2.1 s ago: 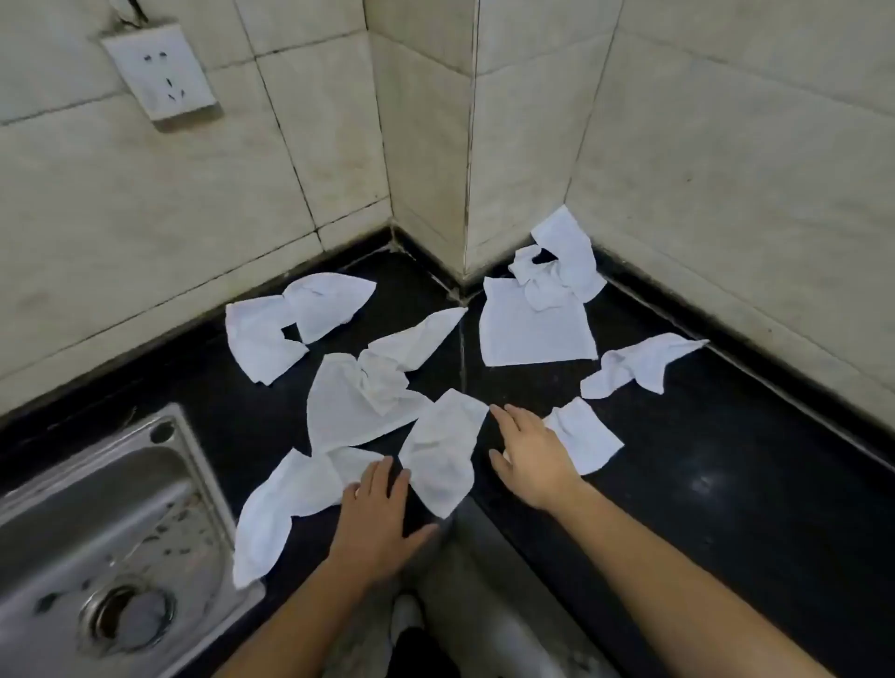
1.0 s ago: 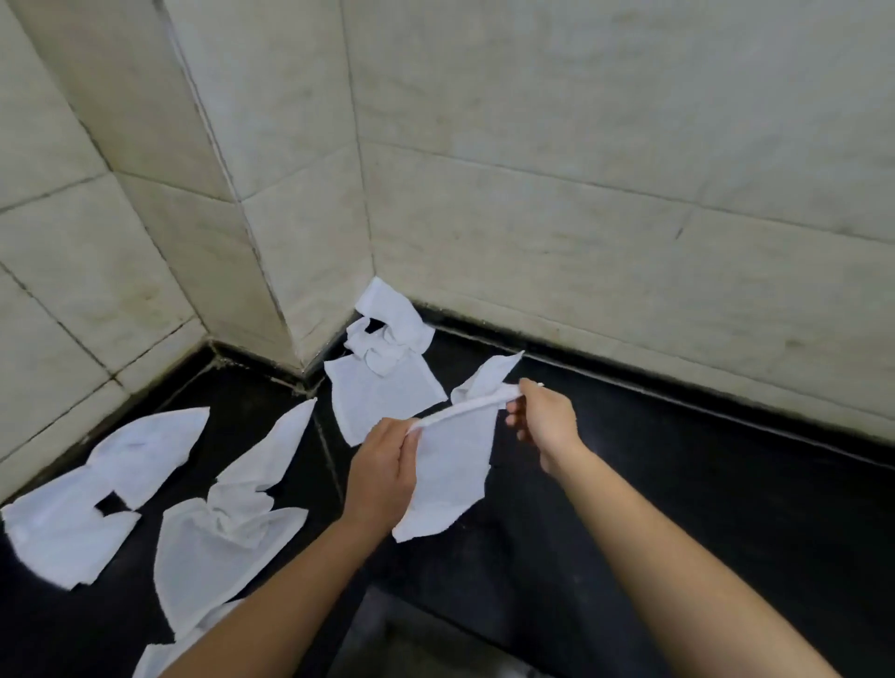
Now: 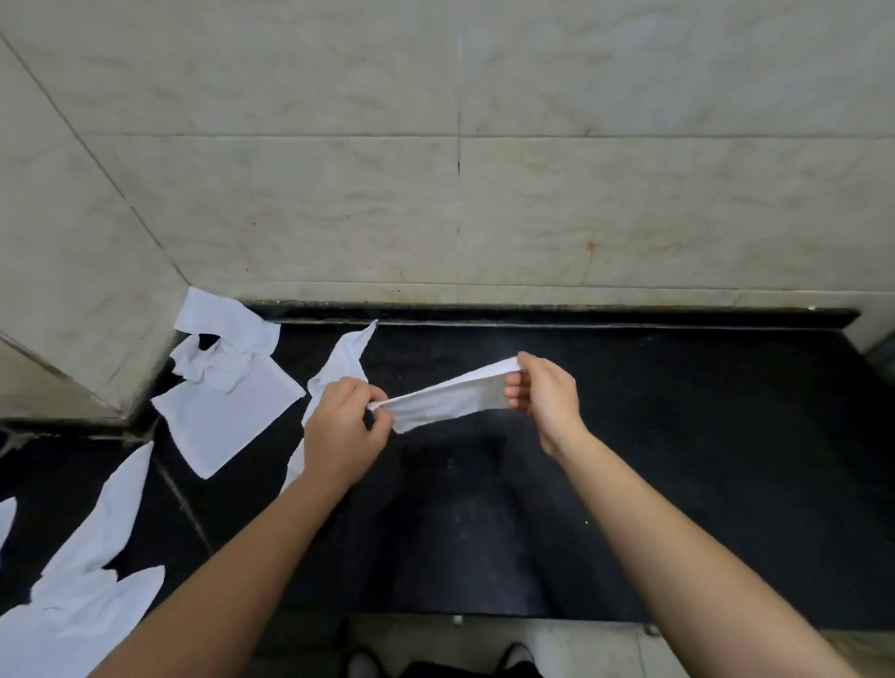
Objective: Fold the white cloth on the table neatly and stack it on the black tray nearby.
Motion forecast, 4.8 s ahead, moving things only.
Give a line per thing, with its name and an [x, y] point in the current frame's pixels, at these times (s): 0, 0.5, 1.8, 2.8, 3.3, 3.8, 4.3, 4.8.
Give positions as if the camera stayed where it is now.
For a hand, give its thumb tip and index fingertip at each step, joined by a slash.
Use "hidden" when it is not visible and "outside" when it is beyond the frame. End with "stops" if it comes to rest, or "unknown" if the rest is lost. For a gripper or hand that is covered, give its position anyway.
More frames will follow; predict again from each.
white square cloth: [450, 397] [436, 510] [435, 478] [430, 491] [435, 487] [412, 494] [392, 495] [391, 499]
left hand: [374, 410]/[380, 406] [379, 598]/[382, 598] [375, 463]/[363, 460] [406, 508]/[395, 472] [439, 514]/[426, 471] [362, 479]/[364, 493] [326, 482]/[350, 496] [376, 522]/[371, 479]
right hand: [520, 362]/[512, 370] [513, 554]/[511, 578] [484, 441]/[495, 442] [453, 490]/[473, 448] [482, 487]/[484, 490] [447, 486]/[449, 463] [357, 516]/[373, 493] [402, 520]/[405, 472]

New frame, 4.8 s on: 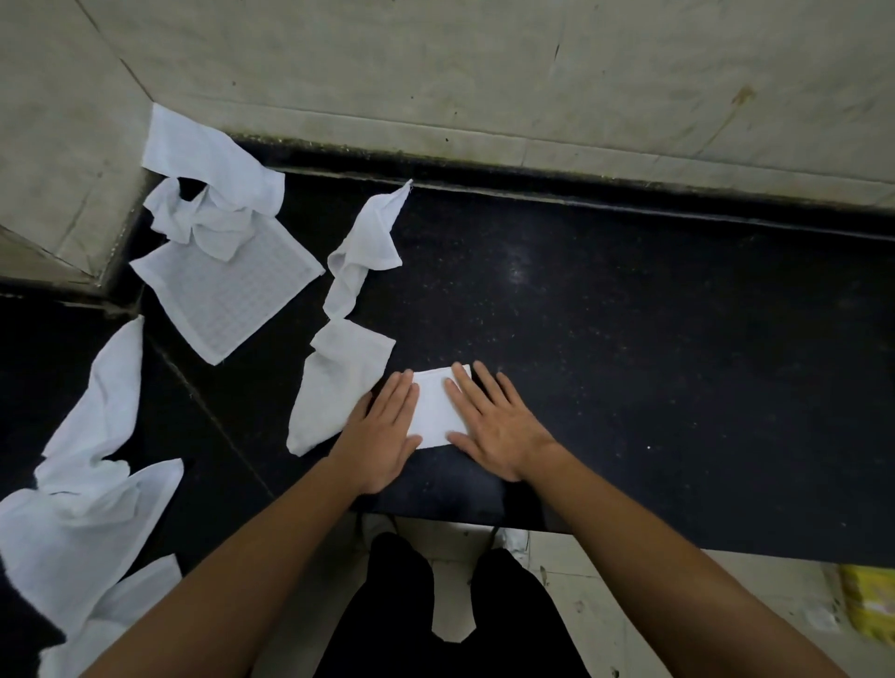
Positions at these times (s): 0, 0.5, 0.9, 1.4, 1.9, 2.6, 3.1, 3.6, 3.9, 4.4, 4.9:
white square cloth: [438, 407] [434, 408] [440, 409] [450, 416] [484, 388] [850, 558] outside outside outside outside outside
left hand: [421, 429]/[412, 381] [418, 433]/[405, 383] [424, 379]/[434, 341] [444, 375]/[462, 373] [468, 357]/[470, 354] [852, 494]/[827, 489] outside outside outside outside outside
right hand: [451, 431]/[453, 377] [449, 427]/[463, 370] [464, 431]/[476, 434] [489, 423]/[491, 415] [535, 380]/[538, 390] outside outside outside outside outside outside

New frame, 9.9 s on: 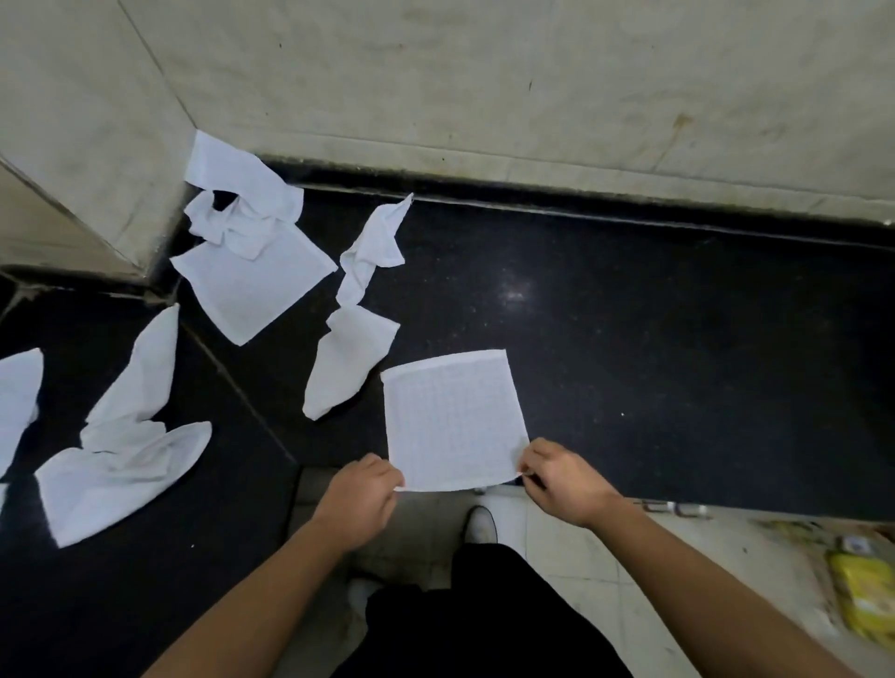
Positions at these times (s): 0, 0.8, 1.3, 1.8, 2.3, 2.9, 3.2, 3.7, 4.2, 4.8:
white square cloth: [453, 422] [448, 406] [449, 402] [452, 404] [453, 404] [453, 402] [449, 399] [474, 337] [454, 381] [448, 408]
left hand: [387, 503]/[394, 496] [377, 393]/[370, 390] [381, 383]/[373, 382] [412, 420]/[391, 389] [417, 416]/[394, 384] [418, 414]/[399, 386] [412, 399]/[399, 361] [464, 282]/[469, 282] [414, 424]/[418, 423] [415, 458]/[413, 449]
right hand: [524, 475]/[527, 474] [504, 372]/[505, 366] [505, 360]/[508, 350] [426, 403]/[430, 368] [491, 387]/[511, 355] [519, 395]/[519, 403] [505, 379]/[514, 371] [508, 309]/[508, 285] [476, 432]/[475, 432] [462, 462]/[471, 461]

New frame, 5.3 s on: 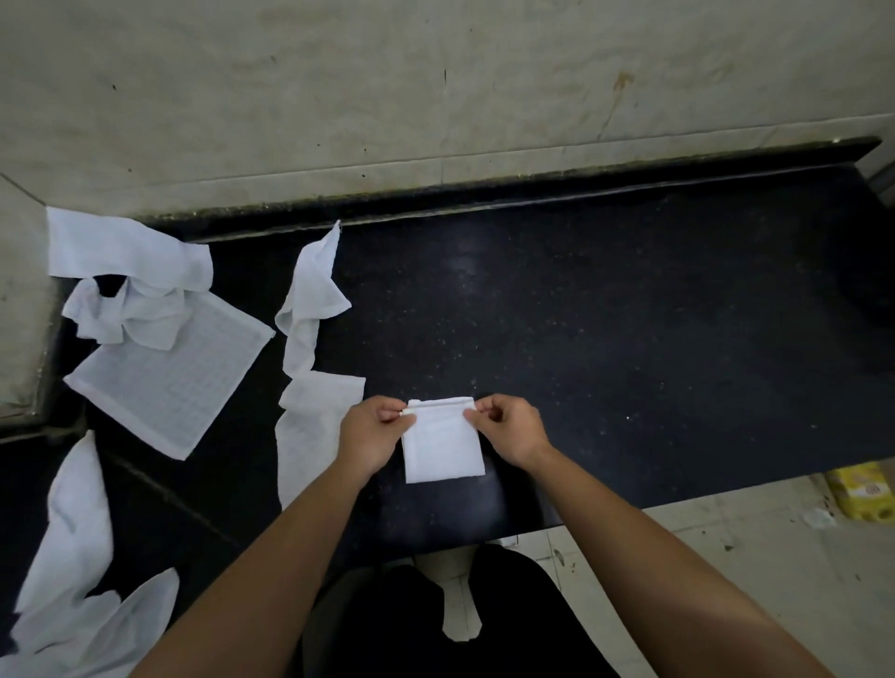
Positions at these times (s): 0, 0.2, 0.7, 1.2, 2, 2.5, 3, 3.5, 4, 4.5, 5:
white square cloth: [442, 440] [440, 434] [436, 434] [440, 432] [440, 462] [474, 445] [634, 487] outside outside outside outside
left hand: [412, 418]/[405, 409] [409, 405]/[404, 400] [425, 457]/[411, 411] [434, 448]/[414, 401] [399, 473]/[374, 440] [449, 445]/[451, 449] [631, 434]/[627, 443] outside outside outside outside
right hand: [467, 412]/[473, 414] [467, 403]/[472, 403] [445, 455]/[451, 406] [463, 443]/[472, 409] [468, 443]/[470, 448] [509, 451]/[512, 449] [688, 479]/[679, 465] outside outside outside outside

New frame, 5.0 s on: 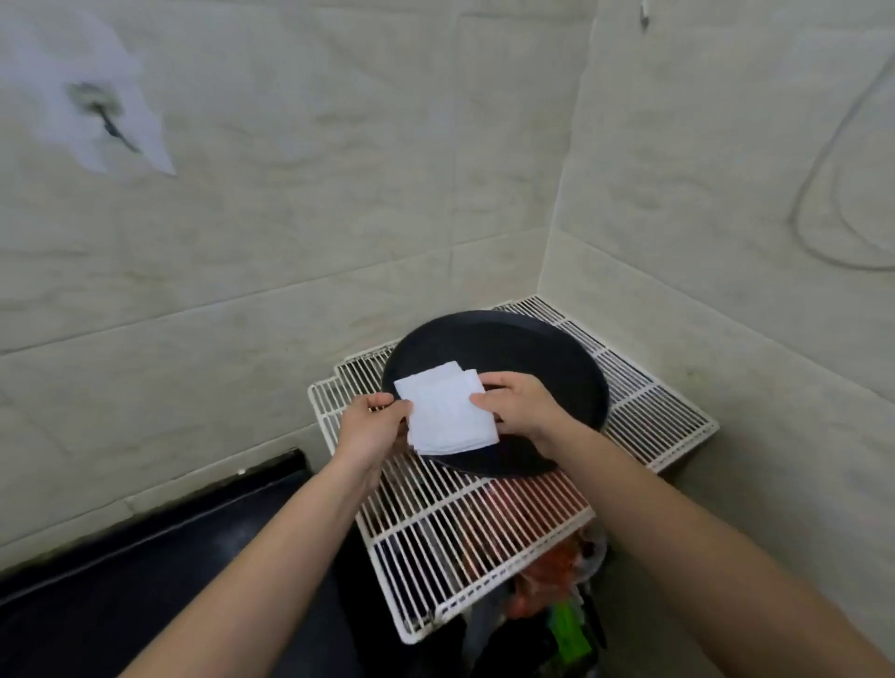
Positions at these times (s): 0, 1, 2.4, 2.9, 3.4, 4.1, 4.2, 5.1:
white square cloth: [452, 414] [441, 384] hidden hidden hidden hidden hidden hidden
left hand: [411, 406]/[396, 402] [404, 384]/[394, 377] unknown
right hand: [473, 398]/[472, 379] [468, 365]/[462, 347] unknown

